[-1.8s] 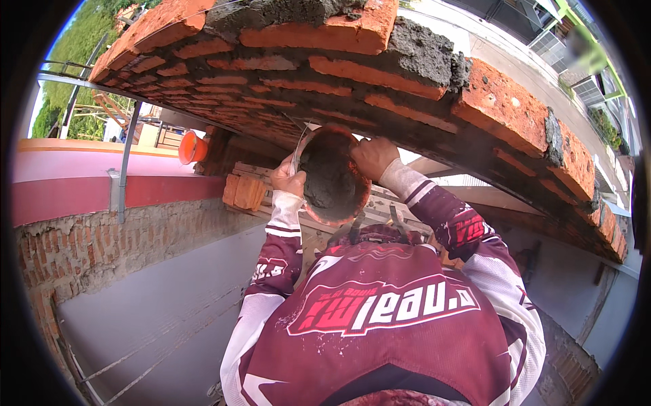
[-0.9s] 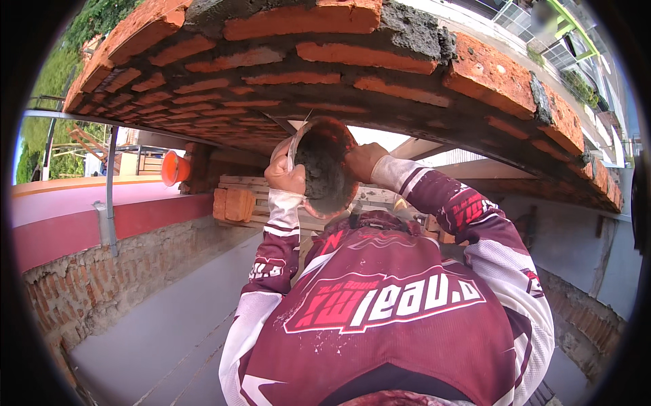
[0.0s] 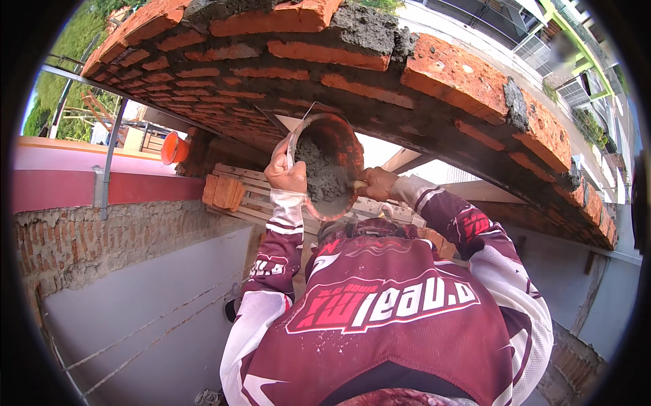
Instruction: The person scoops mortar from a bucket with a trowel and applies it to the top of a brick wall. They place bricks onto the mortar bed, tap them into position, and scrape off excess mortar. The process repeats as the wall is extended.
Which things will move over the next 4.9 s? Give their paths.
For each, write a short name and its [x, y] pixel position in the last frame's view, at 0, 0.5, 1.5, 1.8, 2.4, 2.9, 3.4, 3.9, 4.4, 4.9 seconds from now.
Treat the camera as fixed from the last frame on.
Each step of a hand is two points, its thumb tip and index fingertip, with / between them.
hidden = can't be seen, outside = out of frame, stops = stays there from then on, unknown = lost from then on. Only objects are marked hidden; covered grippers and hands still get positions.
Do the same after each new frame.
mortar-stained orange bucket: [325, 166] [327, 173] [330, 165] [319, 173] [322, 177] [332, 168] [330, 175] [333, 180] [336, 177] [309, 189]
wooden-handled trowel: [344, 186] [347, 162] [341, 184] [333, 189] [336, 204] [344, 184] [340, 173] [349, 211] [441, 104] [487, 37]
left hand: [295, 164]/[297, 155] [297, 168]/[300, 163] [298, 162]/[302, 158] [287, 169]/[289, 162] [292, 170]/[294, 166] [304, 166]/[304, 159] [296, 174]/[295, 172] [301, 174]/[299, 157] [303, 181]/[302, 180] [284, 195]/[281, 193]
right hand: [354, 194]/[356, 193] [361, 168]/[364, 164] [355, 186]/[359, 184] [351, 199]/[348, 191] [350, 210]/[351, 211] [363, 188]/[360, 181] [368, 190]/[363, 176] [361, 217]/[365, 224] [483, 133]/[472, 138] [516, 97]/[513, 74]

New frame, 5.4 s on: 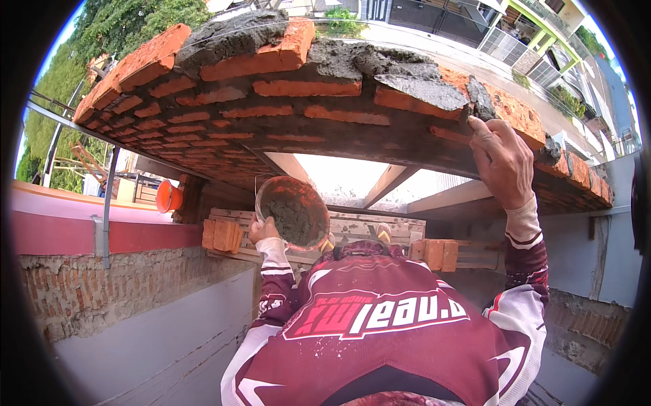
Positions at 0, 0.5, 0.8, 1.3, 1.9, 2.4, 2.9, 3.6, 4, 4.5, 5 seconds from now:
mortar-stained orange bucket: [292, 212] [295, 189] [302, 189] [328, 197] [316, 211] [274, 263] [277, 312] [215, 272] [207, 257] [219, 274] [235, 267]
wooden-handled trowel: [437, 96] [303, 209] [290, 203] [329, 177] [330, 216] [330, 195] [295, 206] [184, 262] [152, 244] stops
left hand: [267, 218]/[261, 211] [263, 191]/[263, 178] [271, 186]/[274, 177] [302, 189]/[302, 187] [283, 212]/[282, 211] [262, 289]/[264, 294] [276, 325]/[280, 329] [222, 293]/[223, 298] [213, 280]/[212, 285] [224, 292]/[223, 295] [242, 284]/[240, 286]
right hand: [470, 145]/[464, 125] [322, 214]/[326, 210] [317, 203]/[321, 195] [345, 193]/[347, 186] [351, 225]/[351, 217] [355, 209]/[350, 200] [332, 211]/[335, 203] [216, 254]/[218, 250] [186, 232]/[191, 230] [179, 191]/[181, 187] [175, 188]/[176, 184]

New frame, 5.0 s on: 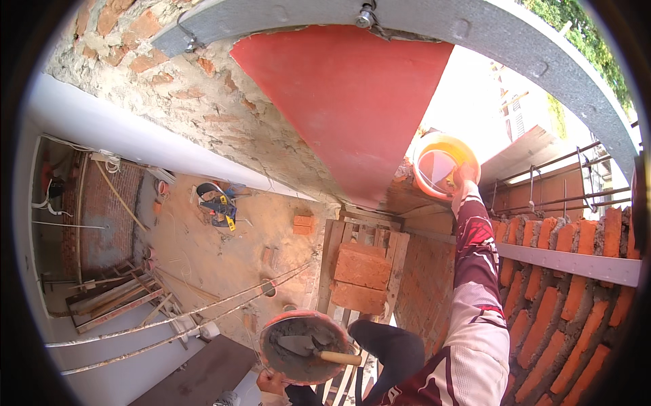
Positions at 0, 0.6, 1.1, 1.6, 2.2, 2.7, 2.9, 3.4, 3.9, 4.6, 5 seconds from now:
mortar-stained orange bucket: [303, 346] [328, 329] [344, 318] [354, 332] [307, 333] [294, 345] [306, 342] [323, 346] [341, 373] outside outside
wooden-handled trowel: [313, 350] [313, 350] [313, 350] [313, 350] [313, 350] [298, 332] [301, 330] [352, 312] [390, 299] [386, 349] [394, 361]
small plastic cup with yellow label: [458, 177] [442, 181] [369, 297] [375, 309] [445, 167] stops
left hand: [276, 374]/[272, 373] [300, 353]/[294, 352] [319, 338]/[314, 341] [326, 349]/[320, 353] [283, 354]/[276, 357] [265, 368]/[253, 370] [271, 352]/[257, 356] [284, 316]/[264, 336] [252, 341]/[215, 358] [300, 387]/[252, 390] outside
right hand: [455, 167]/[460, 166] [452, 196]/[454, 192] [373, 327]/[379, 316] [370, 349]/[379, 338] [439, 224]/[449, 198] [331, 365]/[337, 356] [338, 360]/[342, 353] [368, 390]/[386, 373] [407, 391]/[421, 379] outside outside

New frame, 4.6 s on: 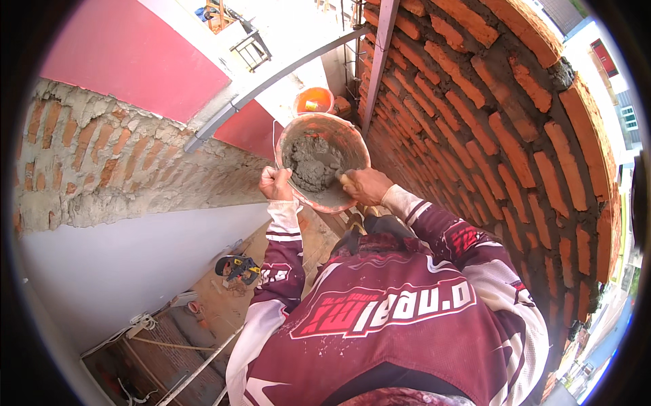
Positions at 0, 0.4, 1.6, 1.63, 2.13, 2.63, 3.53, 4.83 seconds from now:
mortar-stained orange bucket: [322, 162] [349, 164] [432, 212] [432, 212] [450, 221] [458, 236] [464, 241] [483, 283]
wooden-handled trowel: [338, 177] [362, 180] [492, 252] [493, 255] [512, 262] [488, 282] [517, 281] [505, 317]
left hand: [283, 170]/[275, 181] [314, 157]/[303, 167] [400, 197]/[393, 203] [401, 197]/[394, 203] [428, 205]/[421, 212] [443, 214]/[435, 218] [448, 221]/[443, 225] [477, 267]/[475, 267]
right hand: [349, 186]/[352, 177] [367, 192]/[369, 181] [454, 243]/[456, 231] [455, 247]/[456, 238] [473, 241]/[474, 237] [451, 264]/[444, 265] [475, 261]/[475, 252] [463, 312]/[464, 310]

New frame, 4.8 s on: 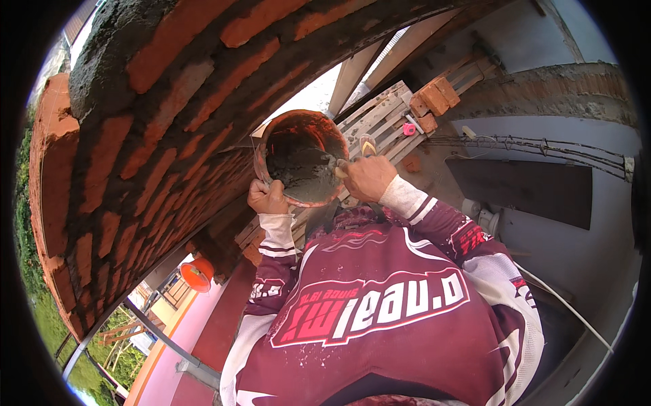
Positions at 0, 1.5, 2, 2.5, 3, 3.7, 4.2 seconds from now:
mortar-stained orange bucket: [302, 158] [362, 115] [350, 117] [344, 128] [356, 115] [365, 108] [362, 103]
wooden-handled trowel: [323, 164] [378, 127] [366, 113] [366, 144] [374, 111] [382, 112] [367, 80]
left hand: [274, 182]/[269, 193] [331, 137]/[331, 151] [321, 138]/[322, 152] [310, 155]/[311, 169] [331, 142]/[336, 157] [340, 134]/[347, 150] [338, 129]/[346, 145]
right hand: [349, 179]/[352, 168] [403, 123]/[392, 119] [388, 111]/[375, 100] [385, 140]/[380, 137] [392, 103]/[388, 100] [408, 106]/[392, 100] [382, 75]/[379, 70]

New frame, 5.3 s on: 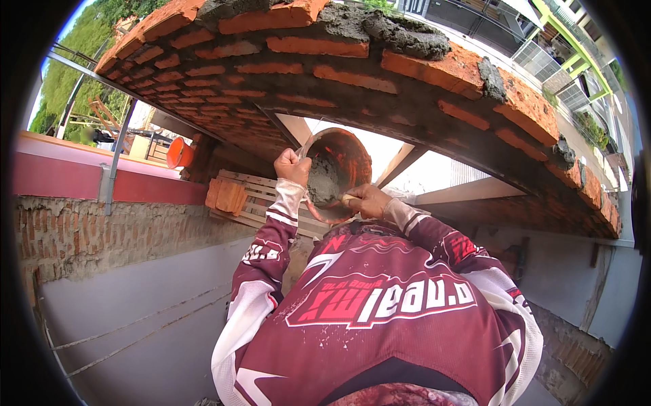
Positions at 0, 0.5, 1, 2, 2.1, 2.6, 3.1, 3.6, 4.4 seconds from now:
mortar-stained orange bucket: [336, 175] [341, 167] [348, 168] [343, 174] [342, 173] [345, 159] [357, 152] [344, 159] [349, 170]
wooden-handled trowel: [337, 198] [354, 173] [358, 194] [489, 85] [421, 132] [358, 137] [364, 150] [350, 172] [350, 184]
left hand: [305, 159]/[293, 168] [315, 157]/[305, 167] [309, 161]/[301, 167] [314, 169]/[304, 177] [313, 166]/[304, 174] [308, 144]/[296, 152] [327, 139]/[314, 148] [307, 147]/[295, 154] [314, 154]/[302, 163]
right hand: [349, 203]/[350, 206] [368, 182]/[373, 181] [375, 200]/[375, 203] [509, 143]/[512, 121] [452, 168]/[452, 155] [370, 162]/[372, 156] [376, 165]/[380, 161] [372, 191]/[368, 182] [376, 201]/[373, 198]

